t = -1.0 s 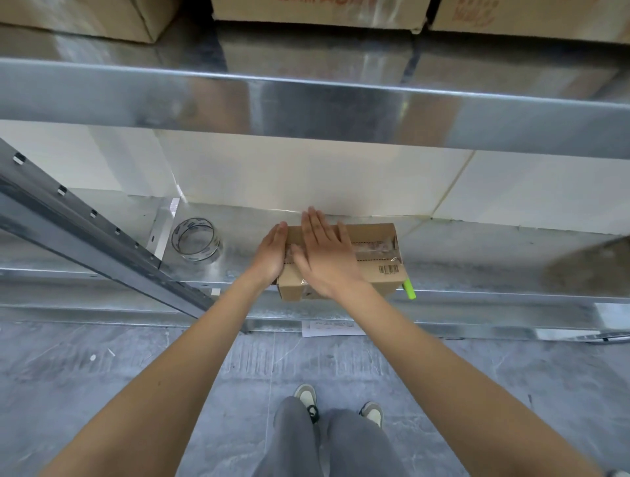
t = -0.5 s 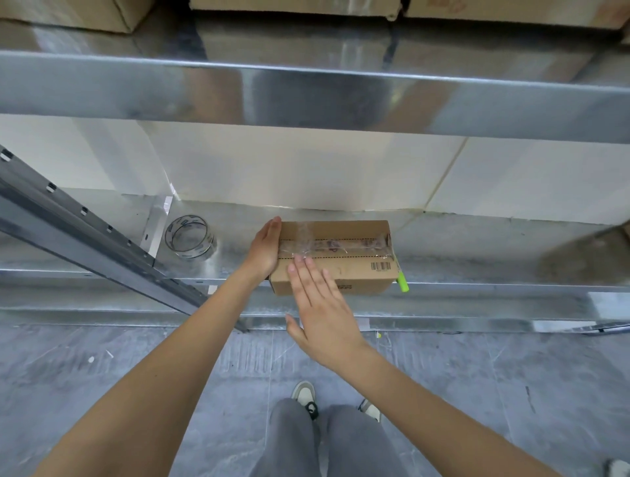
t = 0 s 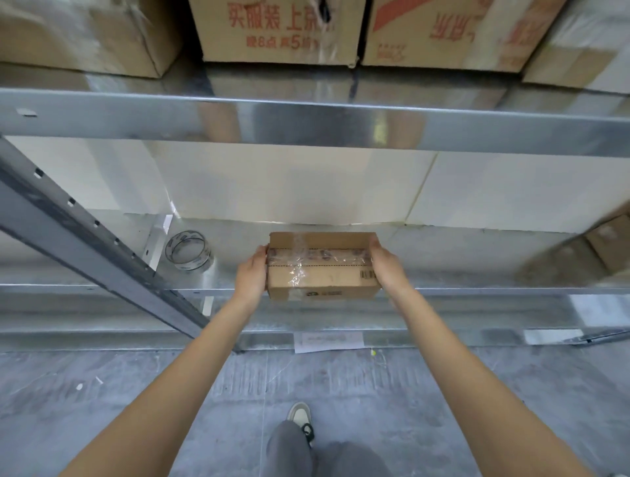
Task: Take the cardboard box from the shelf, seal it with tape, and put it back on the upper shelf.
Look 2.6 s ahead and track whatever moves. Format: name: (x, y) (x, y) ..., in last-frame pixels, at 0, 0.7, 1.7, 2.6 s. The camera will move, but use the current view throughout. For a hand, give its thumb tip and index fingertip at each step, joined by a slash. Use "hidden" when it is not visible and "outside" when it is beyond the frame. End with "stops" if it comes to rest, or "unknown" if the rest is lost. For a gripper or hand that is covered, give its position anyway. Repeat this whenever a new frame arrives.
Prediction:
small taped cardboard box: (323, 265) (380, 286) hidden outside
left hand: (259, 245)/(278, 250) (303, 281)/(311, 263) unknown
right hand: (374, 234)/(362, 251) (459, 286)/(451, 265) unknown

